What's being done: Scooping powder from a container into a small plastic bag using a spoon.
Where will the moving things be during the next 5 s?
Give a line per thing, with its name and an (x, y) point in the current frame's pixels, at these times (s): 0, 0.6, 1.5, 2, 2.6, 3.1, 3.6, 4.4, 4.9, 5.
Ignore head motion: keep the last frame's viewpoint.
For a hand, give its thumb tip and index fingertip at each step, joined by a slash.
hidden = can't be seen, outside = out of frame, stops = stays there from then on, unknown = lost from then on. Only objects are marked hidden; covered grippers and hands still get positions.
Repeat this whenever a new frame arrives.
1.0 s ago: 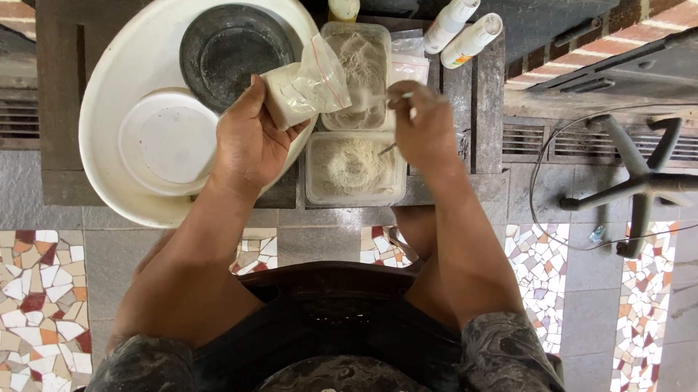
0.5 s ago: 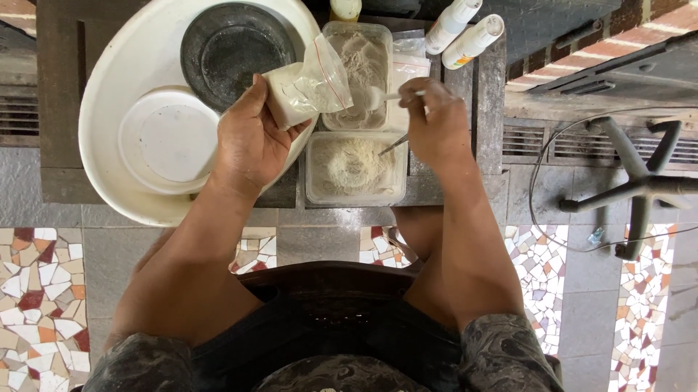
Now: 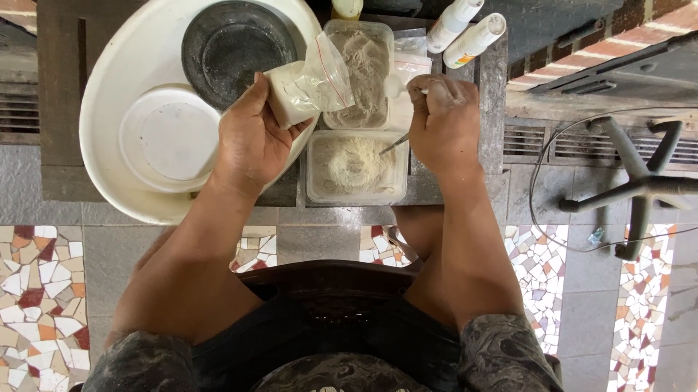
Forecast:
small clear zip bag with powder: (309, 84) (309, 89) (317, 93) (323, 101) (317, 95) (307, 89) (310, 88) (317, 96) (326, 104) (329, 106)
white plastic spoon: (407, 89) (402, 90) (435, 81) (409, 96) (432, 97) (401, 84) (396, 88) (440, 85) (419, 93) (408, 99)
left hand: (258, 75)/(286, 67) (255, 76)/(287, 78) (269, 81)/(297, 76) (275, 85)/(303, 85) (264, 80)/(297, 84) (255, 76)/(285, 69) (265, 84)/(289, 73) (273, 81)/(298, 77) (285, 88)/(308, 84) (285, 91)/(306, 89)
right hand: (421, 91)/(417, 90) (421, 87)/(410, 85) (488, 79)/(474, 82) (447, 99)/(433, 105) (475, 113)/(461, 119) (426, 86)/(415, 81) (412, 89)/(402, 85) (498, 84)/(489, 84) (461, 93)/(453, 92) (435, 99)/(427, 106)

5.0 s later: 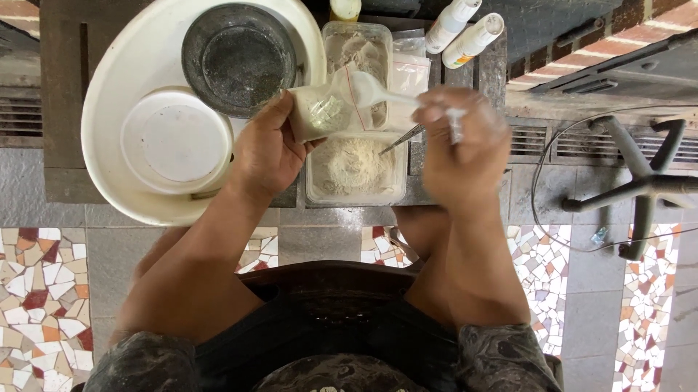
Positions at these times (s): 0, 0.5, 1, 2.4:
small clear zip bag with powder: (327, 107) (331, 109) (307, 90) (312, 95)
white plastic spoon: (404, 99) (405, 111) (387, 93) (440, 82)
left hand: (283, 92)/(305, 90) (284, 93)/(309, 93) (257, 80)/(285, 73) (265, 83)/(292, 77)
right hand: (430, 99)/(423, 106) (430, 111)/(414, 118) (410, 90)/(398, 88) (501, 80)/(493, 78)

